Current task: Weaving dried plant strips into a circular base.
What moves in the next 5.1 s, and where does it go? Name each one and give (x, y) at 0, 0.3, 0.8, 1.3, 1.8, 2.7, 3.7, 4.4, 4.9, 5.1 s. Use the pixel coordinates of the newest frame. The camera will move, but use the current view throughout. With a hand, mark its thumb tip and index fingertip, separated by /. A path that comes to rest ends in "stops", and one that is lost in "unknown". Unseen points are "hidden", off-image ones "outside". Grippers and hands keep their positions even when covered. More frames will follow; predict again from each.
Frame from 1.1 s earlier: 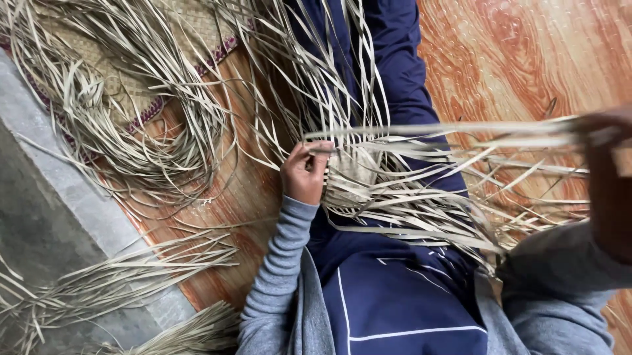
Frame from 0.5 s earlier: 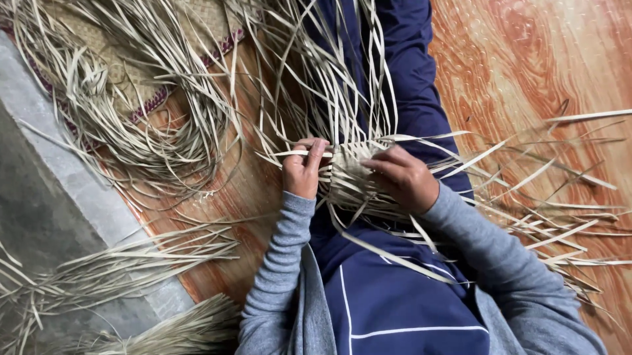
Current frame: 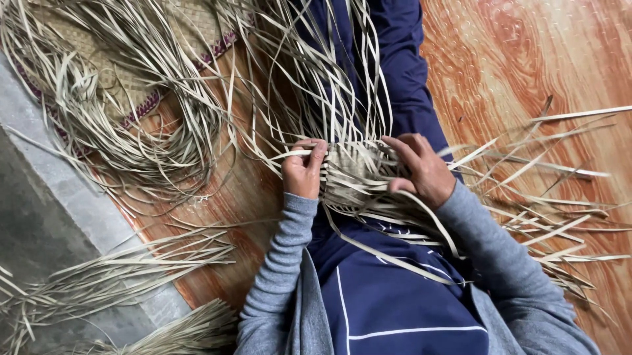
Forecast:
left hand: (323, 143)/(323, 143) (325, 140)/(323, 140) (324, 141)/(324, 141) (317, 142)/(320, 138) (272, 138)/(290, 148) (342, 155)/(336, 151) (327, 153)/(328, 149) (315, 160)/(304, 132) (314, 152)/(301, 140) (311, 148)/(296, 141)
right hand: (392, 191)/(386, 136) (387, 224)/(383, 182) (409, 158)/(398, 132) (323, 156)/(326, 148) (327, 160)/(327, 154) (359, 145)/(357, 142) (340, 147)/(348, 123) (329, 161)/(325, 153) (333, 167)/(336, 158) (334, 166)/(335, 158)

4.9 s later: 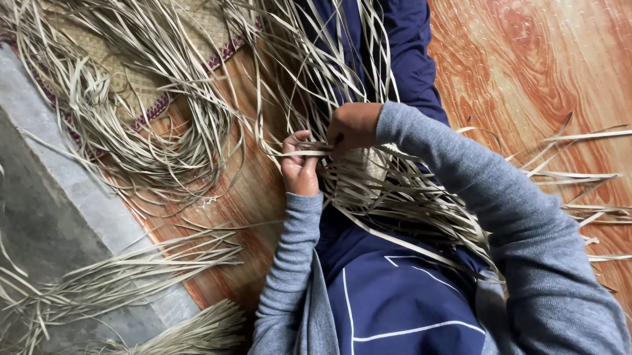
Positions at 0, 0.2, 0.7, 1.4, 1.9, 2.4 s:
left hand: (318, 148)/(305, 136) (315, 144)/(300, 137) (329, 154)/(327, 137) (324, 146)/(324, 149) (320, 147)/(319, 148) (334, 155)/(331, 152)
right hand: (337, 163)/(340, 154) (338, 162)/(340, 154) (339, 150)/(329, 140) (337, 167)/(337, 157) (374, 178)/(374, 152) (362, 182)/(357, 171)

